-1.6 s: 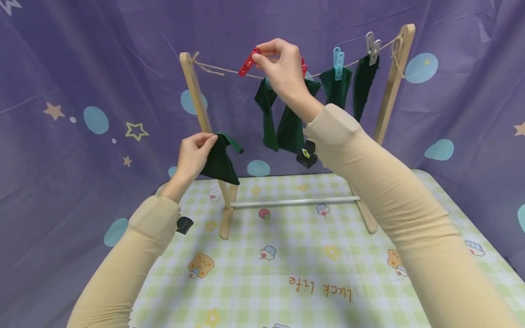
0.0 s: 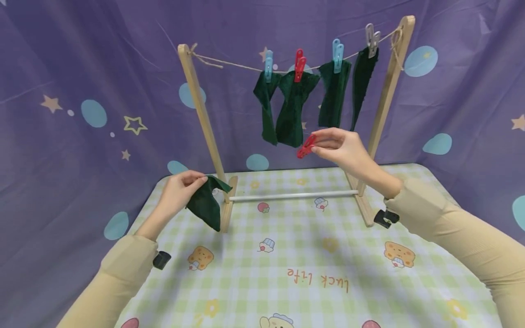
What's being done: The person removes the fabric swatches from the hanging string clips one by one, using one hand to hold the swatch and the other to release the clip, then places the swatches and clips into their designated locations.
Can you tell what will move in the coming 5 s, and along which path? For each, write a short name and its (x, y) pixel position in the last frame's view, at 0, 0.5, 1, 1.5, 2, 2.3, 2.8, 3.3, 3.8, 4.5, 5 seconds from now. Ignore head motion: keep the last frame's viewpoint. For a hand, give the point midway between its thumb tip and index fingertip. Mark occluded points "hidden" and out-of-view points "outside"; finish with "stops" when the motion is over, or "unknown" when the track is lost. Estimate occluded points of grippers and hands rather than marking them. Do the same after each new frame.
dark green fabric swatch: (206, 201) (199, 216) (200, 228) (199, 235) (195, 241) (191, 244) (187, 246) (184, 247) (181, 249) (182, 248) (184, 251)
red clothespin: (307, 146) (323, 169) (333, 188) (339, 196) (340, 200) (341, 204) (342, 206) (342, 210) stops
left hand: (201, 177) (198, 196) (195, 209) (193, 217) (188, 223) (183, 225) (174, 230) (170, 234) (170, 235) (173, 234) (178, 218)
right hand: (307, 142) (323, 165) (332, 184) (338, 193) (340, 197) (340, 201) (344, 204) (345, 208) (344, 210) (344, 208) (341, 195)

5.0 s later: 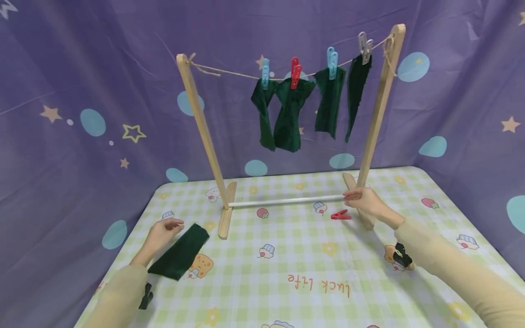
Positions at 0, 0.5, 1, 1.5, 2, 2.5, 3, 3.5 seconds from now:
left hand: (177, 224) (197, 198) (217, 172) (238, 141) (250, 119) (254, 112) stops
right hand: (339, 198) (323, 171) (309, 146) (293, 114) (279, 85) (270, 70) (264, 64) (261, 64)

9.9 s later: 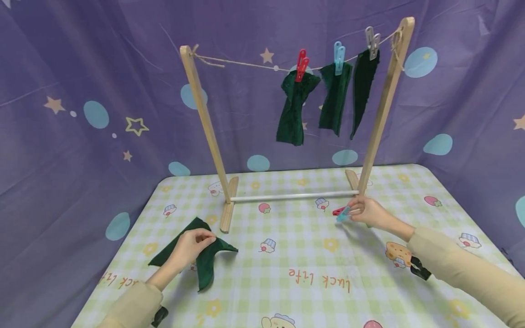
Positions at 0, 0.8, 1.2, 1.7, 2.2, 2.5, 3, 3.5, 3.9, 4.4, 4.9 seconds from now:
left hand: (210, 238) (200, 240) (201, 243) (202, 242) (202, 240) (202, 238) (211, 218) (227, 198) (240, 176) (252, 151) (263, 132)
right hand: (344, 212) (347, 214) (346, 219) (347, 219) (347, 220) (348, 217) (346, 198) (340, 174) (335, 155) (329, 127) (323, 100)

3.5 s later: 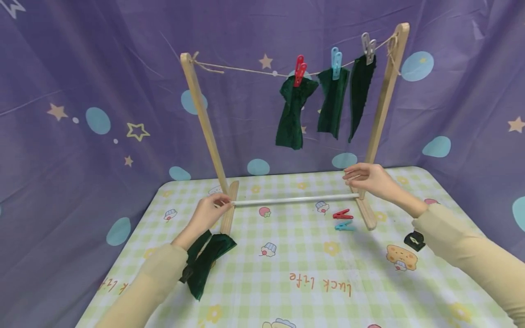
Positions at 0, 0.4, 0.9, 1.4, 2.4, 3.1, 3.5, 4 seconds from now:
left hand: (227, 202) (240, 180) (251, 154) (263, 136) (278, 113) (282, 112) (278, 113) (273, 115)
right hand: (339, 177) (334, 158) (328, 131) (321, 104) (303, 65) (297, 61) (295, 61) (297, 67)

